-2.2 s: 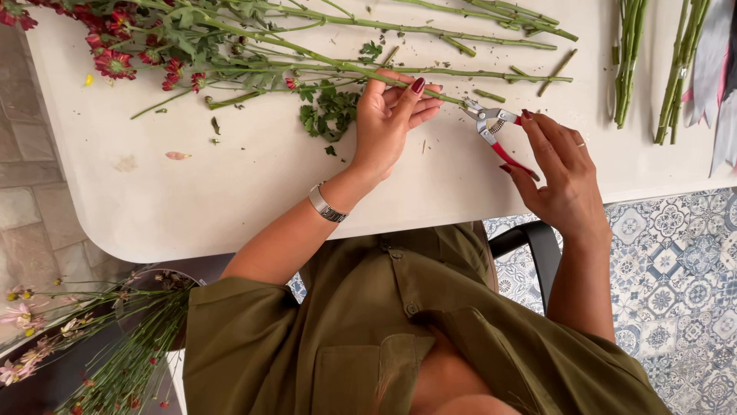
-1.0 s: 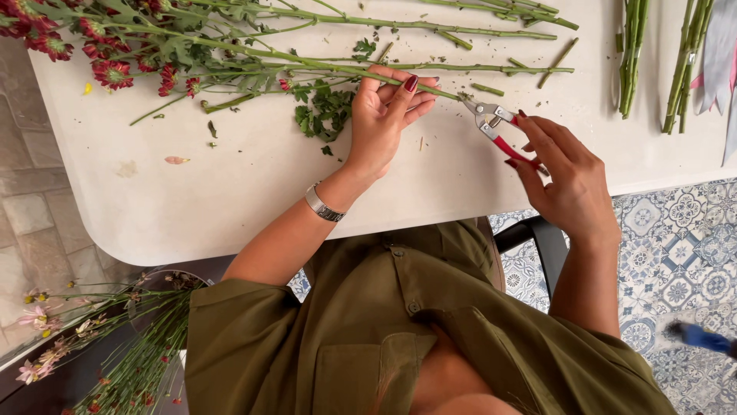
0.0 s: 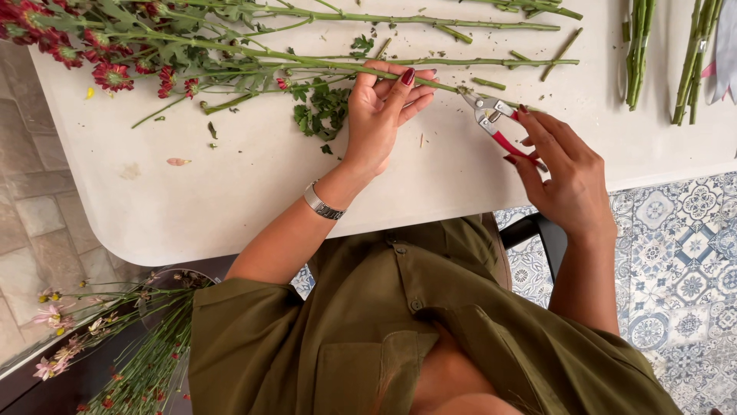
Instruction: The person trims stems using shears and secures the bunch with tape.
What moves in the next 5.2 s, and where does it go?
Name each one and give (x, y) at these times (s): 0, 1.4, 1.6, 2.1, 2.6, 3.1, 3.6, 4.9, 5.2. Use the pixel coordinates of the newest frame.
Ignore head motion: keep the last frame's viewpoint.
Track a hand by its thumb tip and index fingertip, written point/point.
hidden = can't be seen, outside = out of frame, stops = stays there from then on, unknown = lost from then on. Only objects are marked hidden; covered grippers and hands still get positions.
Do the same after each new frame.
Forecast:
red-handled pruning shears: (501, 121) (531, 139) (527, 137) (541, 144) (539, 127) (541, 122) stops
red chrysanthemum stem: (265, 53) (300, 51) (300, 53) (292, 49) (286, 43) (282, 43) (276, 41) stops
left hand: (408, 76)/(404, 77) (412, 63)/(405, 66) (414, 65)/(406, 66) (409, 62)/(401, 66) (403, 62)/(393, 67) (398, 66)/(391, 69) (394, 63)/(388, 66) (389, 63)/(382, 65) (388, 64)/(381, 66)
right hand: (517, 148)/(517, 117) (534, 177)/(504, 137) (533, 166)/(503, 135) (544, 166)/(514, 142) (526, 167)/(577, 111) (541, 158)/(567, 103) (554, 145)/(564, 98) (564, 145)/(562, 106) (568, 136)/(564, 106)

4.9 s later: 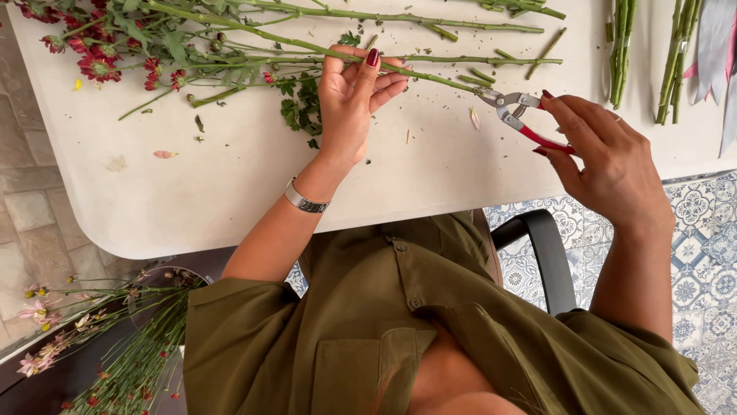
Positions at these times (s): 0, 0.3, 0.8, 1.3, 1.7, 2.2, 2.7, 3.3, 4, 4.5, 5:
red-handled pruning shears: (525, 118) (527, 114) (513, 118) (516, 119) (496, 141) (485, 140) (479, 137) (400, 104) (416, 114) (443, 110) (456, 102)
red chrysanthemum stem: (259, 33) (259, 34) (260, 35) (258, 36) (260, 37) outside (333, 7) hidden hidden hidden hidden
long red chrysanthemum stem with side buds: (309, 60) (309, 60) (309, 60) (309, 60) (309, 60) (309, 60) (309, 60) (309, 60) (304, 69) (346, 41) (364, 21)
left hand: (375, 57)/(369, 60) (374, 58)/(369, 61) (376, 58)/(370, 60) (372, 56)/(367, 61) (383, 61)/(377, 60) outside (415, 29)/(410, 64) (267, 94)/(262, 55) (216, 67)/(224, 64) (116, 44)/(81, 4) (154, 37)/(167, 10)
right hand: (549, 141)/(546, 102) (552, 132)/(547, 102) (516, 156)/(542, 99) (533, 144)/(529, 108) (497, 182)/(516, 122) (491, 186)/(502, 122) (488, 182)/(501, 118) (418, 143)/(403, 83) (438, 159)/(415, 91) (470, 152)/(445, 87) (486, 145)/(459, 76)

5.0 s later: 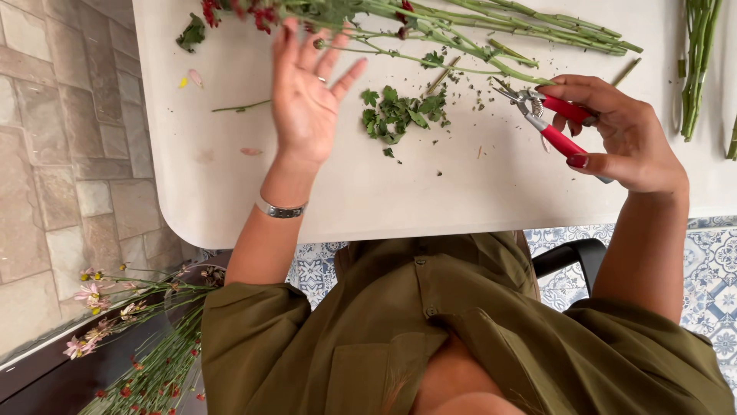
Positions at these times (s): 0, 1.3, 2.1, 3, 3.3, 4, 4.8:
red-handled pruning shears: (548, 116) (533, 109) (528, 118) (516, 130) (481, 150) (575, 30) (534, 142)
long red chrysanthemum stem with side buds: (455, 39) (432, 58) (423, 68) (420, 63) (409, 61) (394, 55) (403, 46)
left hand: (291, 38)/(296, 17) (388, 87)/(354, 11) (400, 86)/(364, 22) (396, 80)/(377, 43) (400, 87)/(376, 63) (384, 77)/(354, 60) (379, 67)/(346, 49)
right hand: (577, 160)/(554, 92) (532, 162)/(560, 87) (540, 171)/(542, 99) (531, 174)/(520, 108) (524, 193)/(476, 101) (647, 85)/outside (534, 200)/(573, 105)

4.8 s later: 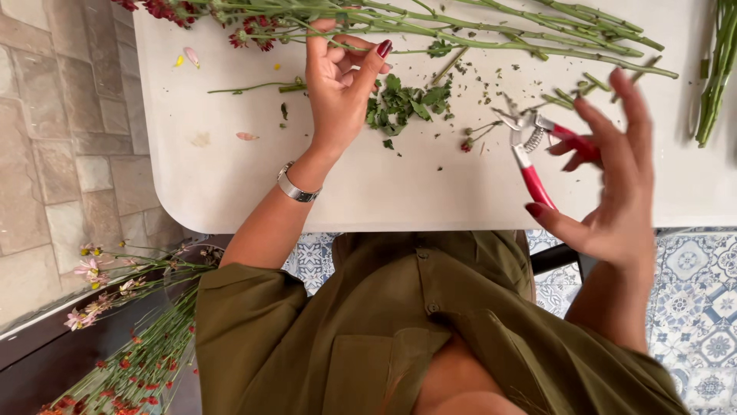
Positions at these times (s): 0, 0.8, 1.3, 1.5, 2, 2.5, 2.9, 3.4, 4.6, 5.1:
red-handled pruning shears: (538, 141) (456, 219) (441, 102) (432, 90) (443, 77) (456, 73) (431, 91) (495, 103) (492, 101) (484, 104)
long red chrysanthemum stem with side buds: (409, 29) (398, 31) (383, 30) (380, 33) (378, 25) (390, 30) (410, 52) (389, 54) stops
left hand: (380, 51)/(347, 31) (379, 51)/(346, 23) (380, 59)/(354, 32) (376, 56)/(359, 31) (301, 38)/(260, 13) (251, 96)/(245, 56) (393, 40)/(382, 33) (385, 47)/(386, 49) stops
right hand: (533, 202)/(582, 104) (602, 171)/(575, 104) (475, 145)/(445, 76) (466, 132)/(441, 56) (475, 125)/(458, 49) (472, 126)/(477, 43) (446, 132)/(453, 61) (498, 151)/(521, 82) (507, 131)/(513, 96) (499, 131)/(508, 95)

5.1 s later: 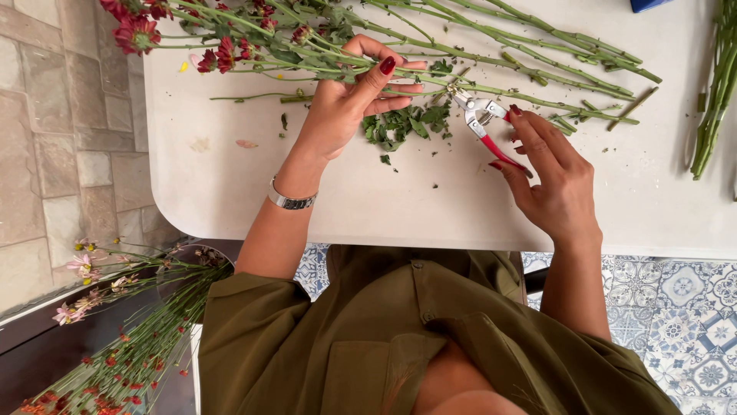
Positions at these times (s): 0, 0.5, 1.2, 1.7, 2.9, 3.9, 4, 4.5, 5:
red-handled pruning shears: (487, 123) (508, 128) (512, 127) (532, 138) (528, 143) (509, 128) (508, 129) (532, 123) (513, 153)
long red chrysanthemum stem with side buds: (391, 71) (384, 71) (379, 72) (362, 65) (364, 59) (359, 62) (355, 60) (355, 62) (370, 66)
left hand: (391, 65)/(392, 70) (395, 76)/(397, 72) (394, 74)/(403, 76) (382, 68)/(382, 72) (369, 53)/(363, 59) (361, 50)/(356, 59) (357, 49)/(352, 55) (352, 47)/(348, 53) (343, 38)/(341, 53)
right hand: (501, 151)/(511, 117) (506, 175)/(533, 121) (520, 160)/(530, 123) (522, 185)/(562, 126) (521, 188)/(558, 132) (525, 152)/(531, 116) (521, 155)/(531, 120) (527, 165)/(558, 117) (513, 195)/(541, 135)

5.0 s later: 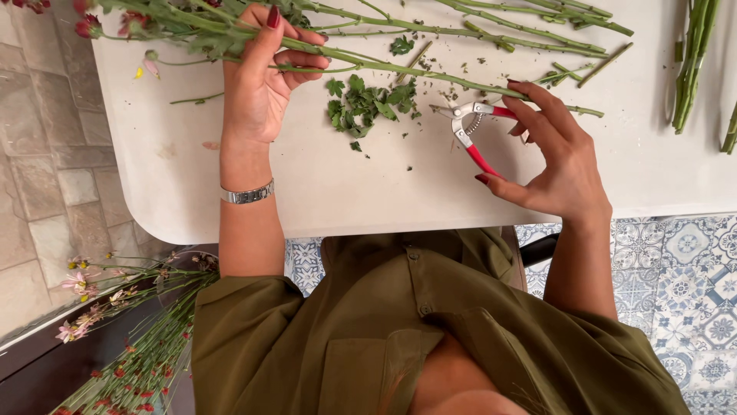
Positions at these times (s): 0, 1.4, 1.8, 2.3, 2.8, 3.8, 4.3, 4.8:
red-handled pruning shears: (477, 124) (530, 118) (497, 116) (494, 112) (495, 110) (504, 117) (466, 141) (472, 129)
long red chrysanthemum stem with side buds: (313, 48) (296, 63) (281, 65) (278, 59) (275, 57) (251, 54) (264, 50) (291, 56)
left hand: (280, 21)/(283, 38) (391, 73)/(383, 70) (389, 75)/(395, 64) (388, 70)/(391, 53) (386, 70)/(388, 50) (401, 80)/(394, 77) (406, 81)/(405, 81) (397, 68)/(400, 66)
right hand: (481, 168)/(502, 102) (519, 181)/(549, 90) (505, 168)/(525, 89) (502, 140)/(515, 87) (517, 130)/(518, 90) (498, 168)/(534, 102) (470, 189)/(481, 117) (470, 176)/(494, 109)

